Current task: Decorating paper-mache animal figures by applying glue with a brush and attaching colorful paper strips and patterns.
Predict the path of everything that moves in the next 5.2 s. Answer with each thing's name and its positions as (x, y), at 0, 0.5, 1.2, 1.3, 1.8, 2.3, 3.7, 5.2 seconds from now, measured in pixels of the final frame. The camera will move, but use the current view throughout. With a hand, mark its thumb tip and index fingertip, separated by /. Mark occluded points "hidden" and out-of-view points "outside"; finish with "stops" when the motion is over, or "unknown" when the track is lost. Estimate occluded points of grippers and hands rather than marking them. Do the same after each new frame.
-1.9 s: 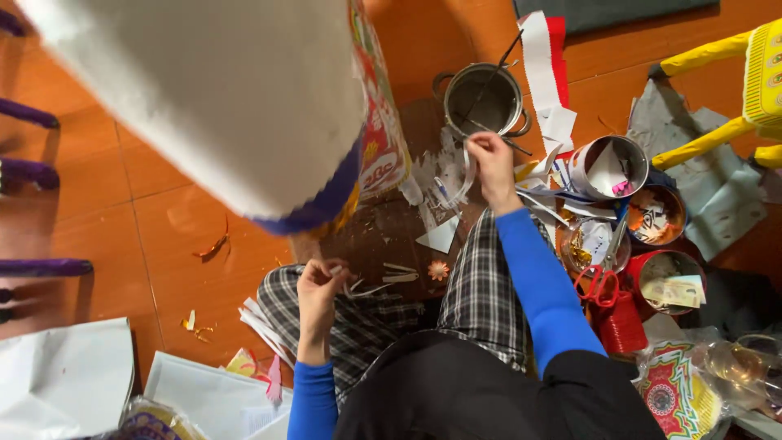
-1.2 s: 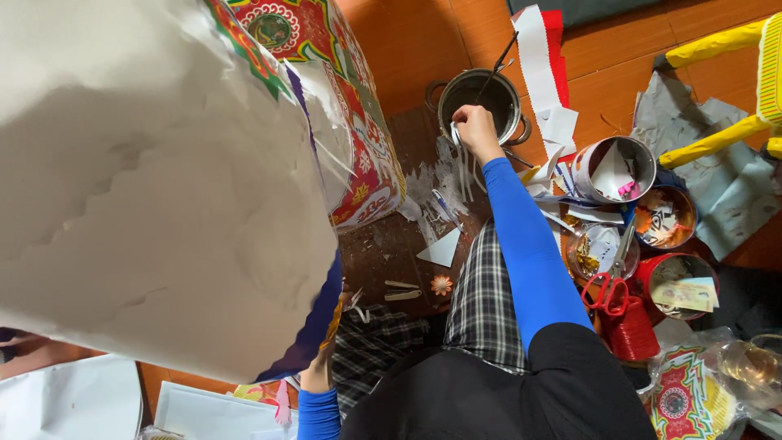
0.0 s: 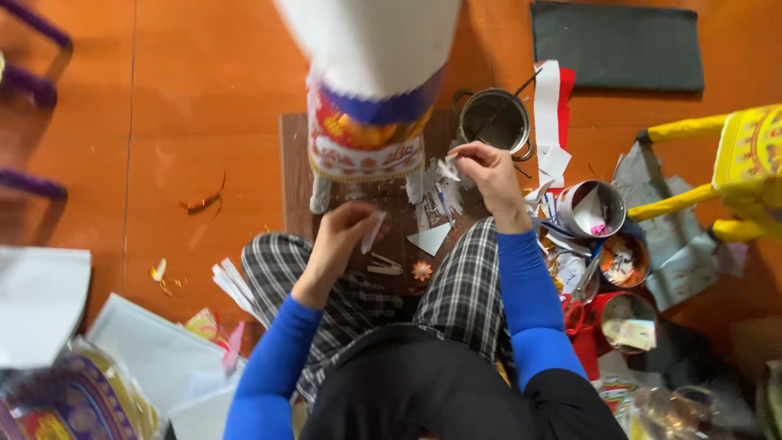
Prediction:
white fringed paper strips (first bunch): (452, 169) (414, 227) (417, 231) (422, 220) (448, 183) (435, 175) (427, 150) (421, 204)
white fringed paper strips (second bunch): (371, 232) (395, 235) (389, 228) (372, 219) (294, 81) hidden (340, 187) (328, 197)
left hand: (380, 219)/(379, 213) (395, 229)/(394, 218) (384, 235)/(383, 220) (371, 225)/(366, 203) (291, 126)/(271, 99) (313, 145)/(300, 119) (316, 214)/(287, 132) (309, 225)/(229, 139)
right hand: (456, 166)/(449, 155) (409, 231)/(395, 228) (416, 219)/(407, 220) (438, 207)/(431, 205) (476, 97)/(479, 67) (450, 119)/(453, 98) (437, 149)/(415, 121) (411, 179)/(437, 121)

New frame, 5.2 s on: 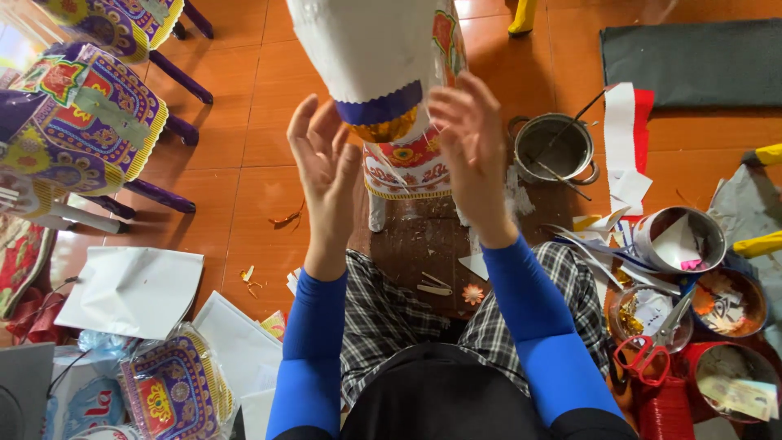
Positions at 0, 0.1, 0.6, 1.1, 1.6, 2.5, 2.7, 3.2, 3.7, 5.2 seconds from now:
paper eye cutout (first): hidden hidden hidden hidden hidden hidden (504, 247) (444, 228) (345, 120) (355, 13)
paper eye cutout (second): hidden hidden hidden hidden hidden (583, 262) (507, 249) (457, 227) hidden outside
left hand: (357, 148)/(316, 97) (386, 151)/(338, 104) (443, 283)/(442, 278) (453, 318)/(461, 317) (448, 328)/(460, 317) (502, 292)/(510, 280) (502, 256)/(502, 245) (449, 238)/(448, 235) (354, 122)/(345, 112) (334, 25)/outside
right hand: (440, 128)/(459, 79) (422, 147)/(443, 96) (520, 249)/(523, 231) (665, 341)/(663, 338) (724, 318)/(725, 315) (583, 267)/(589, 260) (506, 249)/(507, 242) (455, 229)/(458, 222) (517, 152)/(514, 148) outside

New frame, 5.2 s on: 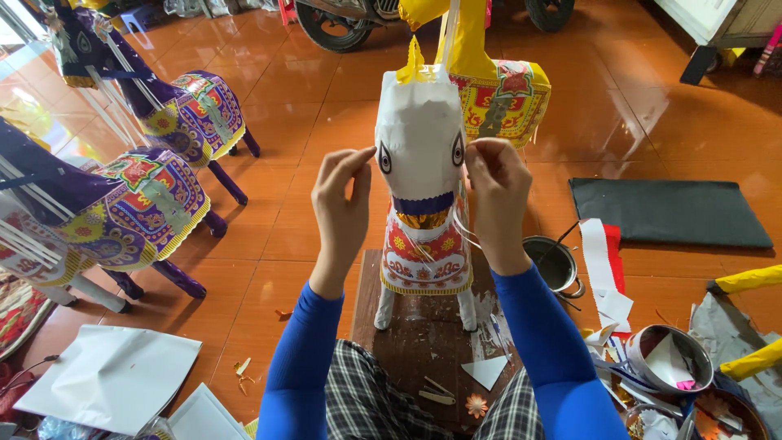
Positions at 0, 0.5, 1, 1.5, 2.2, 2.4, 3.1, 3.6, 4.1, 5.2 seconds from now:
thin dark glue brush: (554, 288) (554, 288) (546, 286) (539, 285) (540, 272) (532, 159) (478, 193) (537, 137) hidden (562, 285)
left hand: (367, 163)/(373, 146) (374, 188)/(385, 154) (370, 222)/(379, 187) (353, 291)/(360, 274) (375, 313)/(384, 300) (401, 291)/(414, 274) (431, 267)/(430, 226) (428, 268)/(427, 226) (416, 298)/(428, 269) outside
right hand: (472, 152)/(468, 151) (460, 168)/(444, 142) (510, 217)/(501, 191) (544, 300)/(540, 292) (544, 272)/(538, 269) (560, 211)/(555, 192) (559, 194)/(543, 186) (595, 143)/(585, 129) (627, 180)/(625, 170) (507, 352)/(504, 344)

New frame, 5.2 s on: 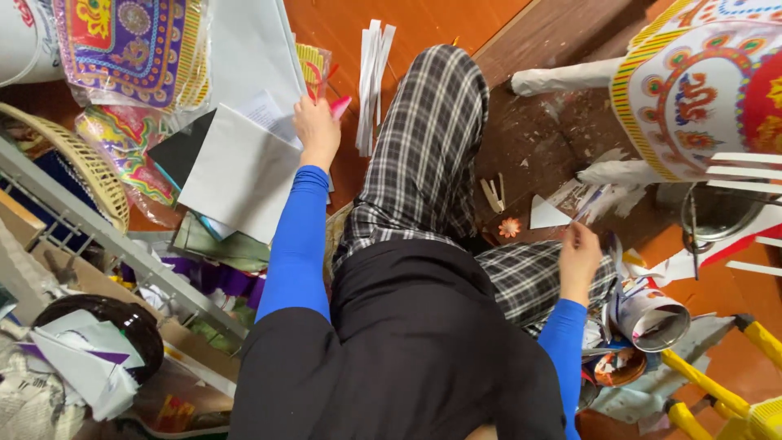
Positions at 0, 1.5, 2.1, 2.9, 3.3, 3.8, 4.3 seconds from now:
magenta fringed paper cutout: (338, 106) hidden outside outside outside outside outside

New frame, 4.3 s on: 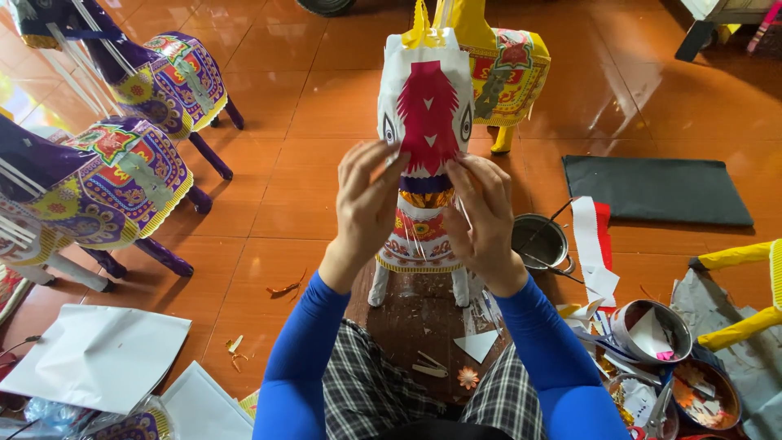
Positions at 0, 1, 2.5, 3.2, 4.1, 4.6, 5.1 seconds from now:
blue and white pen-like craft knife: hidden hidden (590, 88) outside hidden hidden hidden
left hand: (398, 169)/(412, 152) (393, 210)/(387, 174) (407, 180)/(368, 138) (419, 157)/(399, 119) (426, 156)/(399, 116) (425, 151)/(388, 113) (425, 186)/(387, 140)
right hand: (446, 206)/(446, 159) (522, 328)/(518, 324) (577, 99)/(584, 85) outside outside unknown

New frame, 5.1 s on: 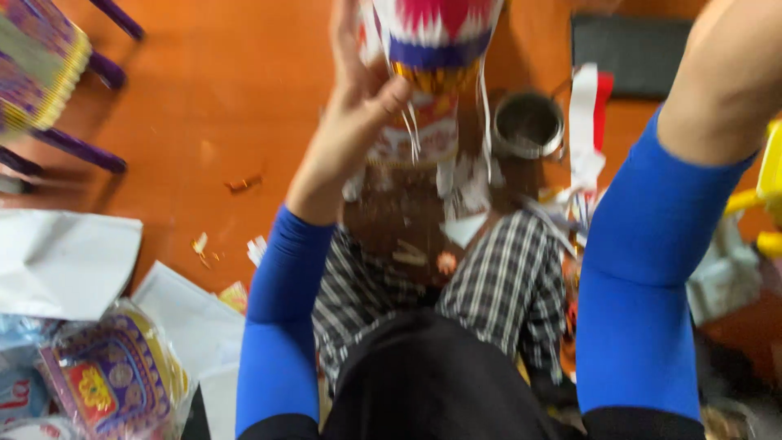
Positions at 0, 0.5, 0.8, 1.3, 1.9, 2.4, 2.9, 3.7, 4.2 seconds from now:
thin dark glue brush: (538, 143) (538, 143) (538, 143) (538, 143) (538, 143) (538, 143) (527, 149) (529, 156) hidden
blue and white pen-like craft knife: hidden (505, 197) (518, 187) stops
pair of pointed white paper ears: hidden hidden hidden (587, 184) (564, 189) (402, 210) (386, 225) (392, 233) (389, 203)
left hand: (406, 84)/outside (369, 240)/(367, 231) (367, 242)/(368, 233) (373, 242)/(374, 235) (396, 250)/(397, 241) (398, 243)/(410, 219) (388, 244)/(388, 237) (399, 245)/(398, 248) (398, 221)/(400, 221)

